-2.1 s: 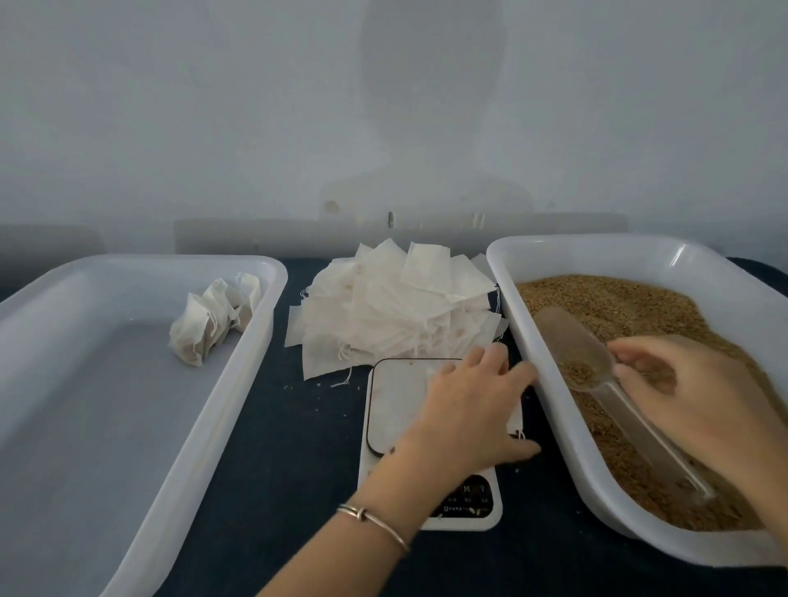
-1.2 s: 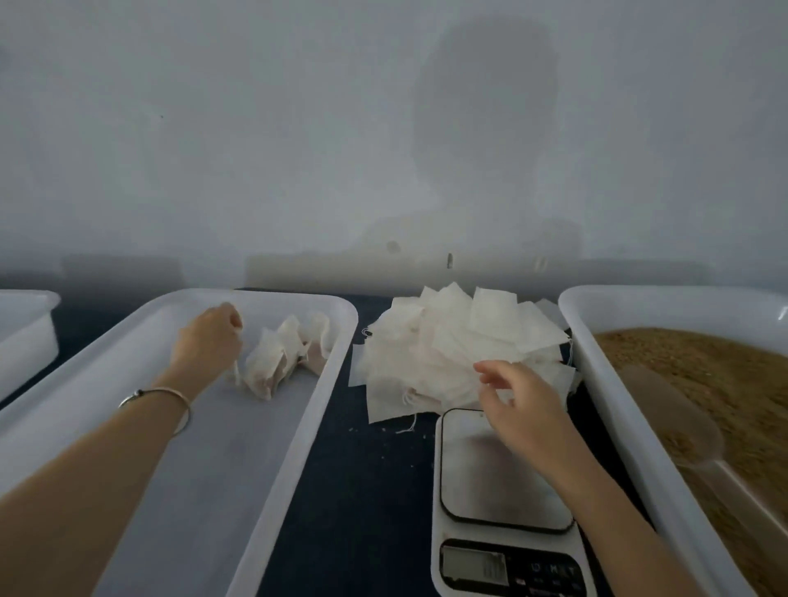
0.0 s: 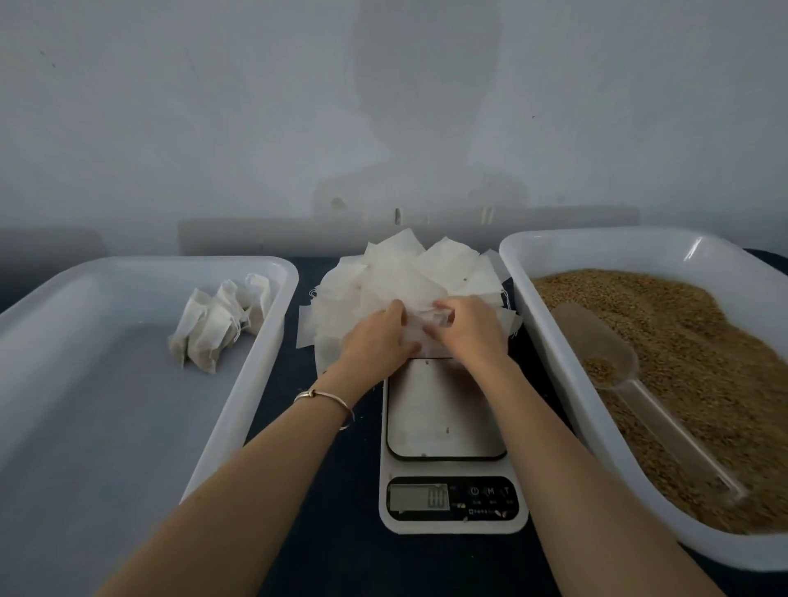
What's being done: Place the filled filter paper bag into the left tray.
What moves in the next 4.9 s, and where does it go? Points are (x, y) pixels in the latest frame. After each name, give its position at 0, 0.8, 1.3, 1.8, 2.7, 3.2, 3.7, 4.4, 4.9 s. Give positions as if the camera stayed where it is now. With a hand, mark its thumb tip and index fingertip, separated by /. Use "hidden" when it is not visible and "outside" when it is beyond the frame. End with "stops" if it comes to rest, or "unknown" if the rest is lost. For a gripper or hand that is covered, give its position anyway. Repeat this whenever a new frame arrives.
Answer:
white drawstring filter paper bag: (424, 325) (405, 309) (341, 312) (362, 309) (468, 384) (473, 427) (476, 499) (512, 417) (487, 415)
empty drawstring filter paper bag: hidden hidden hidden hidden (358, 434) (358, 434) (358, 434) (353, 394) (318, 405)
left hand: (418, 338)/(402, 322) (389, 296)/(402, 312) (335, 321)/(335, 302) (349, 325)/(329, 314) (505, 417)/(444, 362) (413, 353)/(423, 336) (403, 338)/(425, 327) (345, 391)/(356, 359) (402, 370)/(434, 376)
right hand: (420, 318)/(432, 302) (405, 303)/(407, 302) (450, 327)/(440, 272) (425, 334)/(414, 264) (502, 396)/(488, 378) (513, 449)/(495, 432) (504, 484)/(492, 496) (538, 431)/(512, 429) (519, 412)/(507, 468)

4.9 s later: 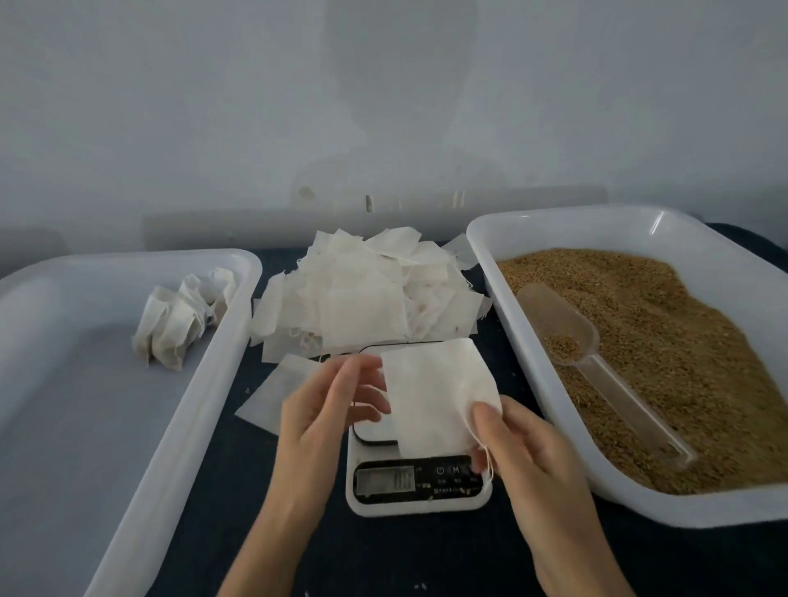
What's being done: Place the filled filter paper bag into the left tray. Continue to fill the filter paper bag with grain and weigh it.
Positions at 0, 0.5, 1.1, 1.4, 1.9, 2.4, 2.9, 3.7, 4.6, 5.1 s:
clear plastic scoop: (587, 358) (587, 358) (587, 358) (587, 358) (587, 358) (587, 358) (630, 392) (646, 362) (733, 310) (736, 318)
white drawstring filter paper bag: (438, 396) (431, 404) (456, 403) (445, 427) (450, 426) (482, 455) (594, 320) (597, 334) (526, 316) (537, 340)
left hand: (357, 357)/(389, 361) (420, 420)/(422, 413) (453, 418)/(454, 439) (454, 419)/(456, 451) (443, 442)/(425, 468) (519, 495)/(529, 389) (634, 322)/(611, 299) (631, 334)/(617, 306) (542, 321)/(541, 294) (550, 335)/(546, 301)
right hand: (469, 391)/(458, 447) (472, 434)/(450, 465) (462, 425)/(462, 385) (439, 441)/(419, 423) (468, 459)/(459, 463) (466, 466)/(475, 493) (593, 391)/(611, 386) (643, 376)/(633, 358) (753, 338)/(716, 277) (786, 349)/(703, 285)

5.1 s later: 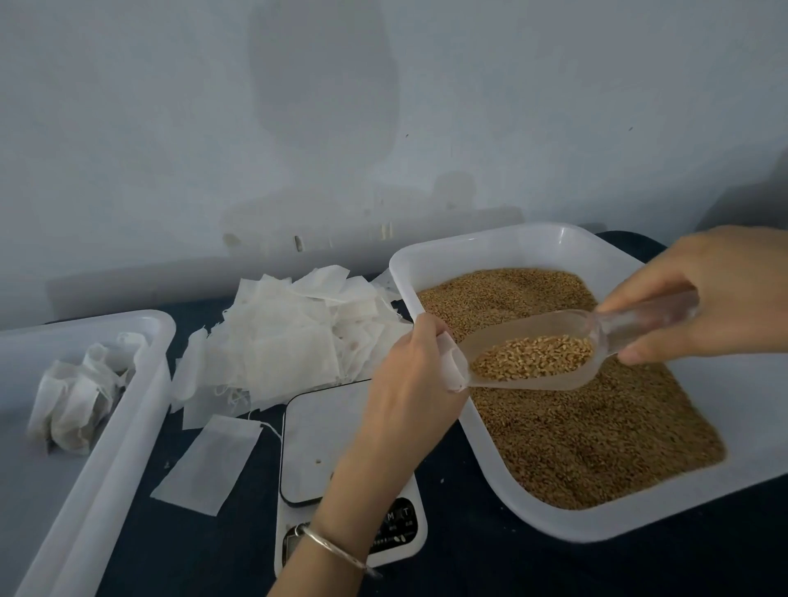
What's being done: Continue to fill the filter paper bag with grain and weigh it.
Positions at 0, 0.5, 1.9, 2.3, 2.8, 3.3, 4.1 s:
clear plastic scoop: (593, 336) (570, 329) (586, 337) (550, 363) (509, 359) (515, 362) (515, 362)
white drawstring filter paper bag: (451, 369) (442, 374) (439, 386) (404, 403) (304, 398) (309, 420) (306, 435)
left hand: (462, 363)/(454, 331) (465, 386)/(453, 348) (473, 385)/(457, 361) (437, 357)/(422, 347) (339, 382)/(324, 361) (362, 386)/(309, 328) (333, 384)/(293, 325)
right hand: (627, 364)/(562, 310) (568, 357)/(524, 301) (582, 358)/(538, 307) (586, 403)/(521, 350) (501, 384)/(502, 358) (505, 387)/(508, 347) (505, 392)/(505, 353)

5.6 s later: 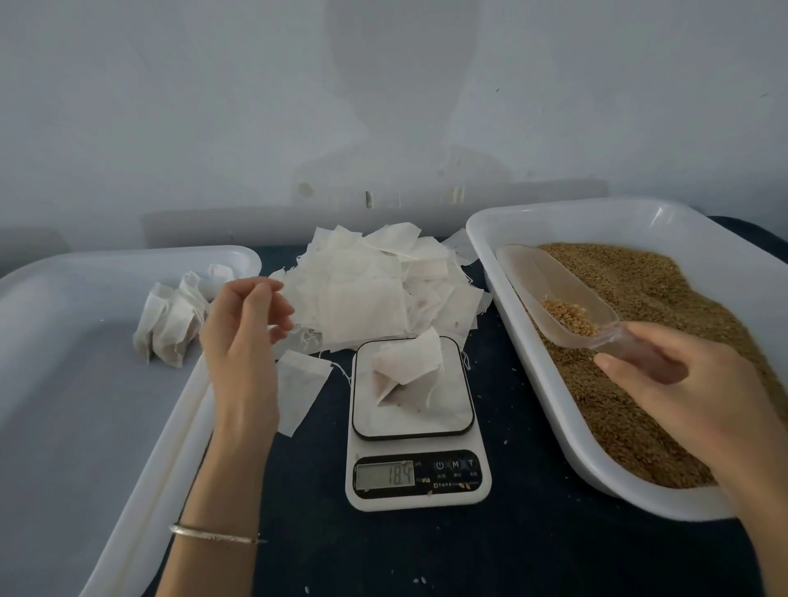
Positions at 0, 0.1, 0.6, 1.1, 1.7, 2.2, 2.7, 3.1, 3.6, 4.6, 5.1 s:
clear plastic scoop: (611, 335) (609, 334) (607, 335) (592, 327) (550, 337) (548, 342) (538, 332) (538, 331) (619, 333) (623, 344) (622, 345)
white drawstring filter paper bag: (409, 372) (409, 372) (414, 390) (401, 377) (402, 374) (399, 374) (400, 377) (401, 377) (427, 365) (418, 372) (450, 371)
left hand: (266, 291)/(282, 291) (331, 272)/(343, 286) (410, 327)/(415, 301) (422, 356)/(410, 344) (409, 336)/(425, 335) (401, 332)/(419, 327) (404, 335)/(423, 330) (404, 334)/(425, 328) (417, 325)/(430, 322) (309, 342)/(325, 342) (444, 347)/(441, 327)
right hand: (594, 363)/(597, 330) (592, 363)/(593, 330) (588, 364)/(591, 327) (583, 368)/(569, 324) (550, 366)/(536, 345) (546, 364)/(549, 355) (564, 337)/(552, 343) (558, 335)/(549, 341) (616, 371)/(595, 325) (598, 378)/(603, 343) (618, 385)/(592, 327)

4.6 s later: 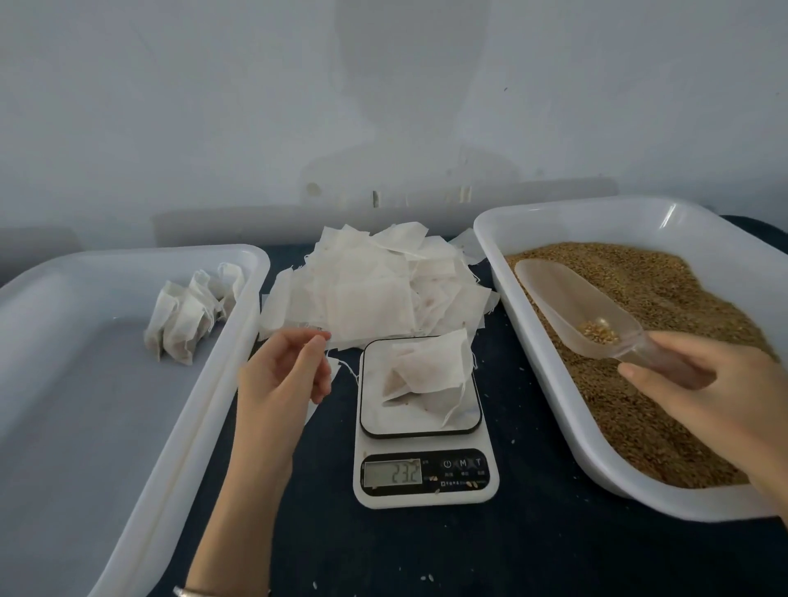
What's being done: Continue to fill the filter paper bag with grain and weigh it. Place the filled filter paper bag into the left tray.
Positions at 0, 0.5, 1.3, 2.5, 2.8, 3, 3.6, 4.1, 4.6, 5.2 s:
clear plastic scoop: (633, 343) (631, 346) (563, 330) (645, 350) (685, 347) (668, 327) (588, 354) stops
white drawstring filter paper bag: (426, 370) (457, 370) (431, 369) (434, 369) (428, 371) (428, 371) (464, 370) (252, 253) (176, 318) (151, 311)
left hand: (318, 340)/(333, 341) (452, 346)/(449, 326) (430, 324)/(431, 337) (414, 317)/(418, 329) (337, 334)/(345, 342) (306, 338)/(316, 347) (479, 380)/(471, 325) (227, 230)/(234, 242) (186, 339)/(171, 310) (176, 331)/(133, 326)
right hand: (608, 378)/(612, 342) (629, 385)/(602, 326) (555, 338)/(558, 342) (634, 402)/(612, 362) (695, 380)/(687, 340) (645, 356)/(648, 326) (598, 366)/(595, 316) (329, 332)/(310, 294) (286, 378)/(265, 344) (286, 396)/(268, 371)

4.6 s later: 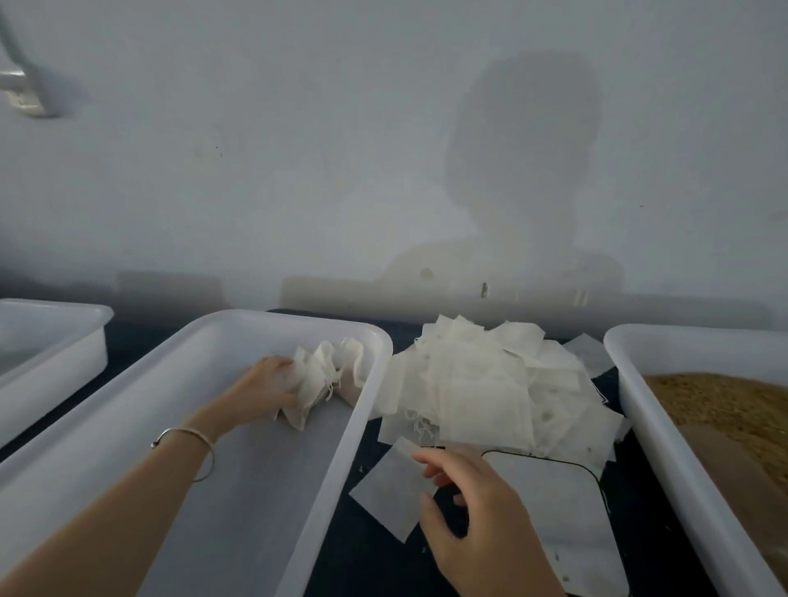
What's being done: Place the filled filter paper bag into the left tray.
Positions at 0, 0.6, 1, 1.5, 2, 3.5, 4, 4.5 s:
white drawstring filter paper bag: (295, 382) (275, 369) (278, 362) (268, 364) (278, 380) stops
empty drawstring filter paper bag: (394, 490) (394, 490) (394, 490) (392, 479) (495, 449) hidden outside outside
left hand: (302, 405)/(292, 372) (291, 392)/(258, 381) (314, 400)/(282, 372) (321, 386)/(294, 371) (457, 431)/(452, 377) unknown
right hand: (414, 486)/(400, 445) (412, 507)/(396, 472) (368, 533)/(384, 481) (394, 559)/(410, 516) (542, 474)/(540, 484) unknown

